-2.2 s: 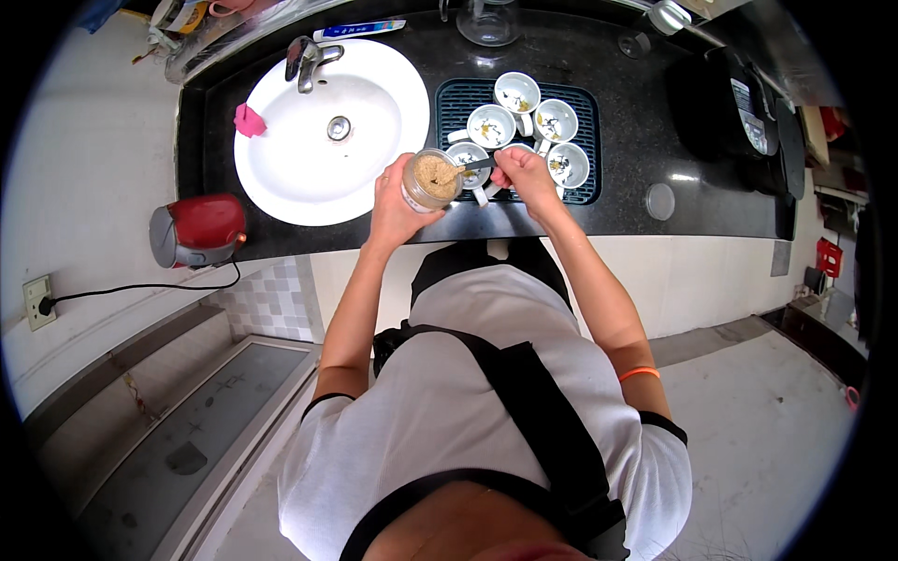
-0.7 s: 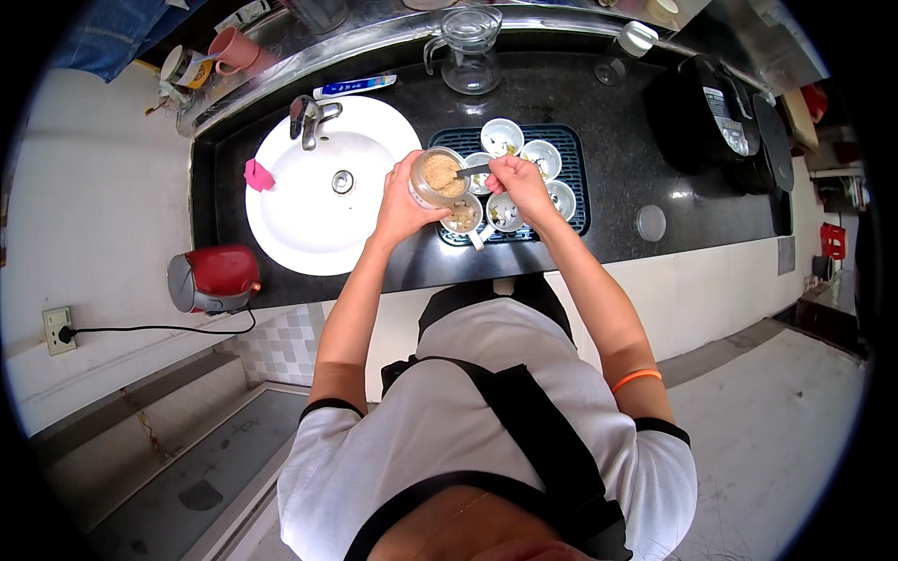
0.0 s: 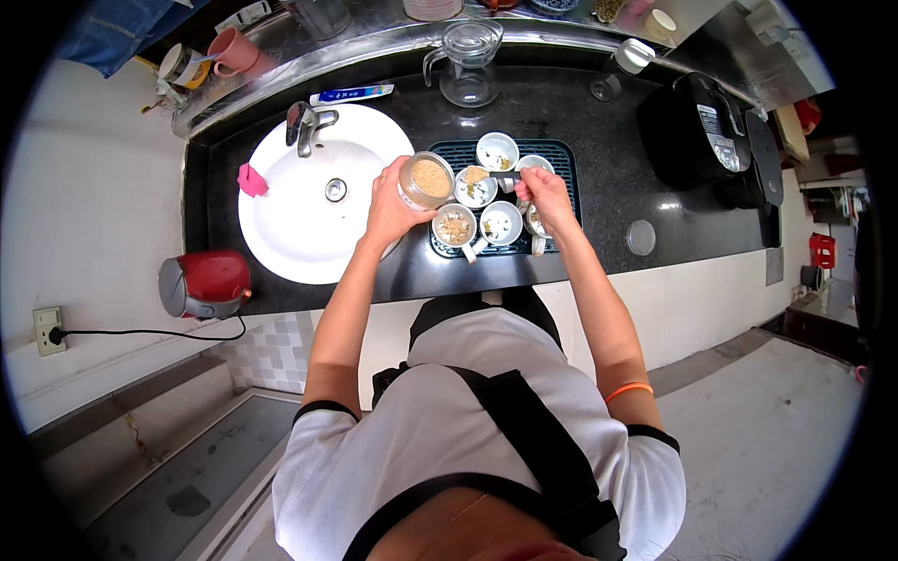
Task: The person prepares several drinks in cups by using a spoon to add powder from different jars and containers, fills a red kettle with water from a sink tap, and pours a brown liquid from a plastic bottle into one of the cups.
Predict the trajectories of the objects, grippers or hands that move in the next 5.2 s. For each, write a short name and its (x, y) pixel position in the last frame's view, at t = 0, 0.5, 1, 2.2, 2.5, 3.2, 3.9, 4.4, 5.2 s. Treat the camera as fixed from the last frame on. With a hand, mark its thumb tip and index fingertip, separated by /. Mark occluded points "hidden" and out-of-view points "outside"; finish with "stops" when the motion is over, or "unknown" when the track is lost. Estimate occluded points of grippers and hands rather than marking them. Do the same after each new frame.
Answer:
clear jar of light brown powder: (425, 182) (434, 172) (463, 150) (455, 147) (448, 156) (461, 265) (460, 265) (494, 252) (527, 223)
small black spoon: (497, 175) (499, 157) (491, 151) (515, 159) (506, 147) (481, 252) (513, 211) (513, 227) (541, 209)
left hand: (433, 214)/(409, 159) (439, 205)/(417, 149) (464, 183)/(451, 124) (455, 177)/(444, 124) (452, 190)/(434, 133) (484, 287)/(434, 249) (484, 284)/(435, 252) (513, 277)/(470, 235) (548, 251)/(501, 206)
right hand: (520, 171)/(516, 180) (521, 158)/(522, 160) (508, 146)/(504, 154) (531, 161)/(534, 161) (535, 150)/(531, 155) (496, 236)/(498, 245) (530, 202)/(531, 207) (534, 212)/(535, 217) (561, 191)/(560, 199)

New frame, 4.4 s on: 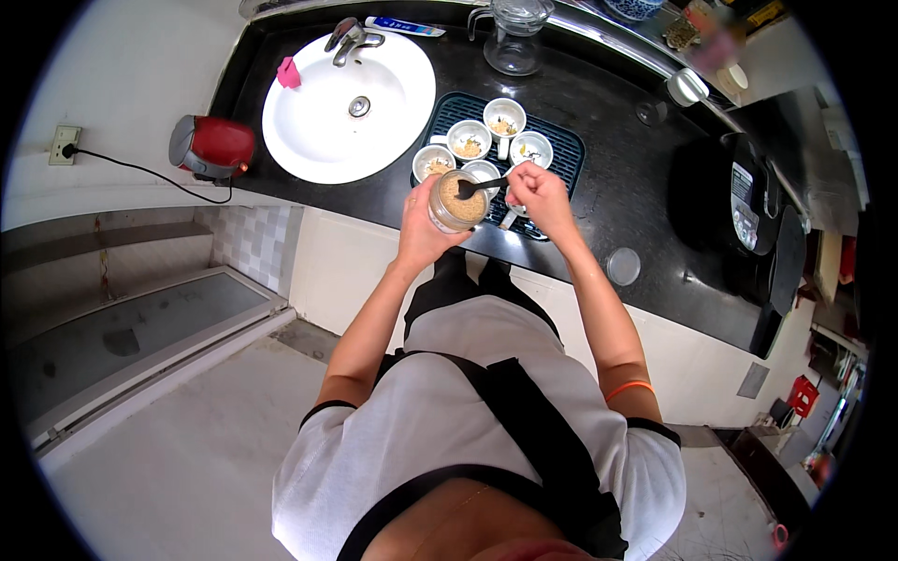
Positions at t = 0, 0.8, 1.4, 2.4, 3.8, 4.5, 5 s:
clear jar of light brown powder: (457, 202) (499, 188) (482, 195) (494, 223) (529, 222) (565, 241) (555, 273)
small black spoon: (483, 185) (520, 182) (545, 158) (519, 220) (539, 226) (569, 244) hidden
round translucent jar lid: (623, 265) (623, 265) (623, 265) (623, 265) hidden (610, 255) (566, 273)
left hand: (467, 234)/(440, 177) (510, 224)/(480, 162) (492, 228)/(462, 171) (500, 254)/(481, 196) (533, 266)/(523, 188) (557, 285)/(573, 208) (546, 307)/(579, 239)
right hand: (509, 179)/(509, 185) (548, 173)/(544, 180) (564, 156)/(563, 160) (540, 213)/(536, 222) (588, 251)/(621, 225) (604, 299)/(626, 224) (560, 299)/(562, 247)

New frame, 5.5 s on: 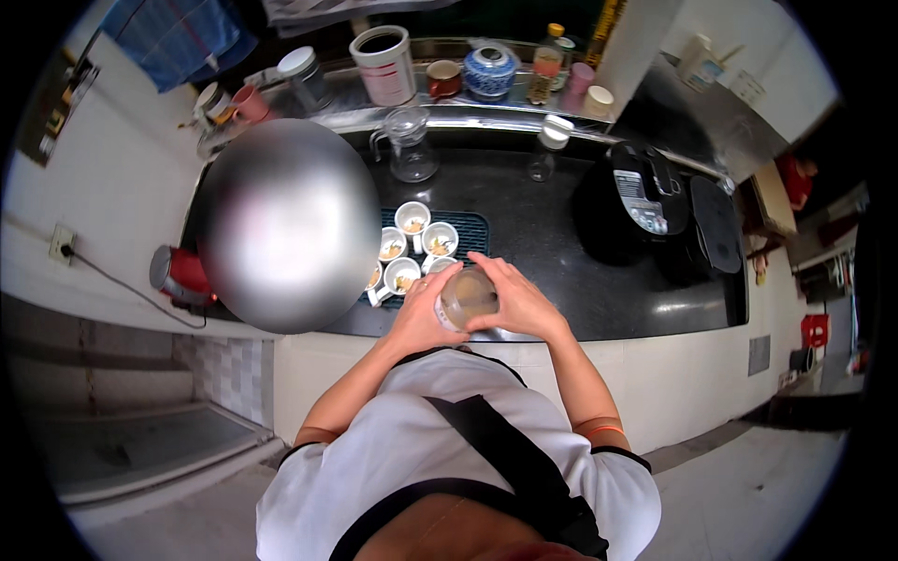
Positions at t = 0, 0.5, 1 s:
clear jar of light brown powder: (464, 300) (436, 310) (406, 288)
round translucent jar lid: (470, 296) (419, 305) (385, 281)
left hand: (465, 335)/(460, 267) (437, 346)/(427, 283) (411, 320)/(391, 261)
right hand: (471, 330)/(472, 255) (448, 340)/(428, 275) (422, 290)/(435, 248)

